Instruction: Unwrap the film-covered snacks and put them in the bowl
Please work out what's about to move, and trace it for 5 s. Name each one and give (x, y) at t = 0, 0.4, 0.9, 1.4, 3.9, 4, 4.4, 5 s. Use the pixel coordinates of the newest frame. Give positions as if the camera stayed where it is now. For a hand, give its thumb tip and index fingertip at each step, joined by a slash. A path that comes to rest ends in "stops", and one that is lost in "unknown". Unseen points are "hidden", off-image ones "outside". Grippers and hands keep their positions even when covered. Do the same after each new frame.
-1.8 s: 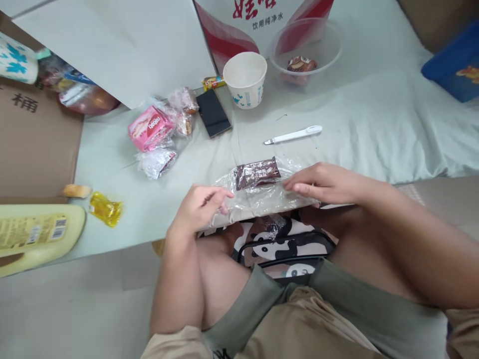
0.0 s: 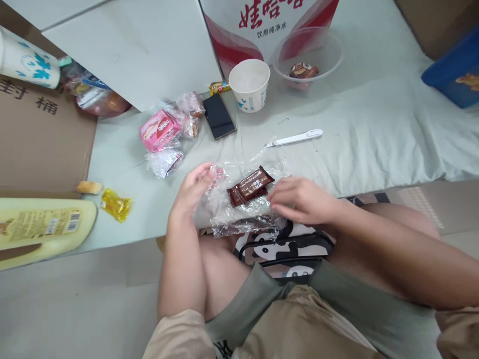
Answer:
dark brown snack packets: (250, 186) (250, 186) (252, 183) (256, 178) (332, 54) (302, 63) stops
clear cling film sheet: (245, 197) (257, 192) (254, 189) (254, 185) (267, 165) (267, 162) (256, 163) (261, 162)
left hand: (219, 171)/(218, 167) (217, 164)/(221, 169) (212, 148)/(212, 156) (204, 144)/(207, 156) (242, 179)/(235, 160) (241, 180)/(235, 160) (236, 181)/(231, 160) (247, 206)/(248, 185)
right hand: (273, 207)/(272, 210) (273, 159)/(267, 129) (284, 147)/(275, 133) (291, 148)/(285, 128) (323, 59)/(334, 50) unknown

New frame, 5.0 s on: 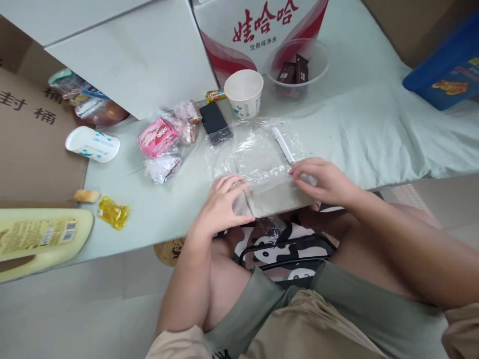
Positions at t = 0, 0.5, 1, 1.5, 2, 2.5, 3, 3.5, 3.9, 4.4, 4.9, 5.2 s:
clear cling film sheet: (258, 165) (253, 151) (252, 164) (254, 175) (255, 178) (291, 238) (263, 184) (261, 175) (253, 193) (263, 181) (261, 174) (262, 181)
left hand: (246, 208)/(246, 187) (214, 169)/(212, 175) (206, 159)/(208, 169) (213, 168)/(211, 171) (216, 170)/(208, 159) (246, 181)/(239, 162) (245, 171)/(250, 170) (245, 175)/(242, 171) (246, 172)/(242, 173) (253, 178)/(252, 170) (245, 171)/(243, 166) (241, 173)/(241, 173)
right hand: (297, 181)/(296, 184) (308, 140)/(303, 121) (294, 155)/(294, 160) (294, 159)/(293, 158) (297, 169)/(288, 145) (283, 180)/(274, 162) (269, 173)/(267, 171) (272, 178)/(262, 174) (275, 168)/(266, 146) (272, 168)/(272, 140) (270, 168)/(269, 164) (279, 161)/(275, 173)

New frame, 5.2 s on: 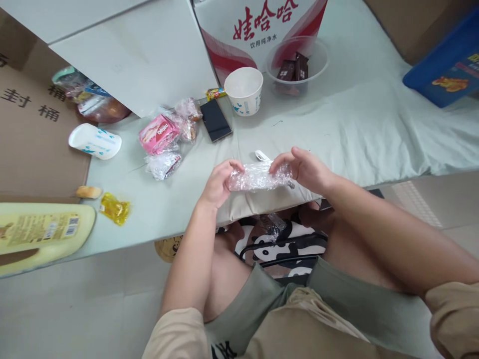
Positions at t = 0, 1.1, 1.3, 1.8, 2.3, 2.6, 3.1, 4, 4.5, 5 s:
clear cling film sheet: (259, 177) (255, 172) (270, 163) hidden hidden hidden (241, 86) stops
pink wafer snack packets: (158, 135) (158, 135) (158, 135) (158, 135) (158, 135) (158, 135) (155, 137) (260, 104) (262, 132) (257, 166)
clear cling film sheet: (159, 131) (159, 131) (159, 131) (159, 131) (159, 131) (159, 131) (156, 135) (259, 93) (262, 124) (258, 154)
left hand: (238, 169)/(239, 170) (253, 166)/(252, 157) (240, 158)/(240, 150) (227, 152)/(226, 156) (224, 156)/(222, 161) (226, 157)/(223, 161) (232, 159)/(230, 162) (233, 157)/(232, 150) (199, 147)/(204, 145) (260, 171)/(254, 153)
right hand: (275, 157)/(272, 170) (255, 178)/(260, 162) (263, 167)/(275, 163) (245, 92)/(239, 86) (228, 84)/(228, 74) (197, 101)/(190, 87) (173, 141)/(156, 137) (261, 109)/(260, 113) (274, 137)/(269, 138) (264, 159)/(266, 135)

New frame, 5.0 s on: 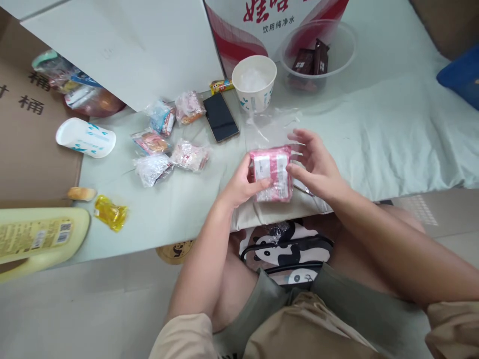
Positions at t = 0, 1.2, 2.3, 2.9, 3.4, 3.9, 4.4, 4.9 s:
white utility knife: (301, 186) (288, 162) (293, 150) (283, 160) (310, 136) (306, 137) (313, 137) (313, 137)
pink wafer snack packets: (272, 175) (236, 148) (258, 150) (230, 140) (228, 144) (253, 161) (257, 161) (264, 160)
clear cling film sheet: (272, 160) (239, 144) (259, 149) (232, 137) (228, 138) (248, 158) (254, 158) (257, 159)
left hand: (276, 182)/(267, 158) (245, 158)/(229, 153) (265, 166)/(251, 158) (238, 154)/(220, 148) (234, 156)/(200, 138) (241, 154)/(233, 159) (224, 161)/(217, 155) (233, 158)/(226, 154)
right hand: (282, 168)/(283, 139) (283, 169)/(286, 162) (303, 150)/(292, 147) (281, 163)/(271, 157) (294, 149)/(291, 137) (302, 148)/(296, 141) (304, 149)/(296, 150) (294, 159)/(287, 150)

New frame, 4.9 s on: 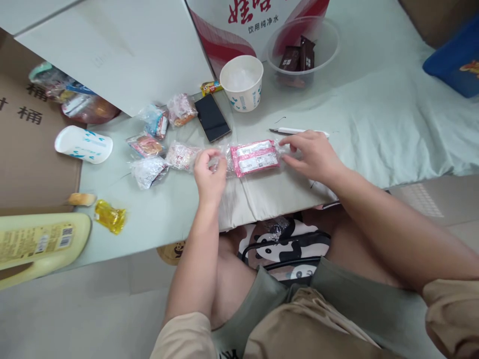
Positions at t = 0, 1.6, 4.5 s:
pink wafer snack packets: (255, 158) (258, 176) hidden
clear cling film sheet: (249, 158) (255, 188) (279, 181)
left hand: (224, 157)/(218, 154) (247, 185)/(240, 175) (235, 143)/(246, 158)
right hand: (284, 155)/(277, 147) (277, 183)/(267, 175) unknown

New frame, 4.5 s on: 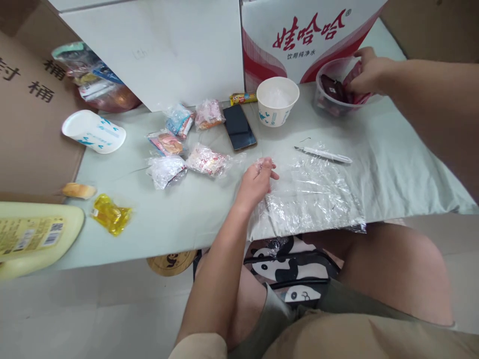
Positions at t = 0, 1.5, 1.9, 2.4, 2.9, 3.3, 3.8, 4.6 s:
clear cling film sheet: (311, 197) (291, 201) (293, 202) (291, 201) (302, 199) (307, 193) (303, 189) (294, 188)
left hand: (271, 154)/(275, 170) (269, 174)/(259, 160) (253, 161)/(248, 162) (284, 244)/(284, 221) (263, 215)/(265, 210) (269, 225)/(265, 213) (255, 188)/(242, 192) (247, 184)/(240, 189)

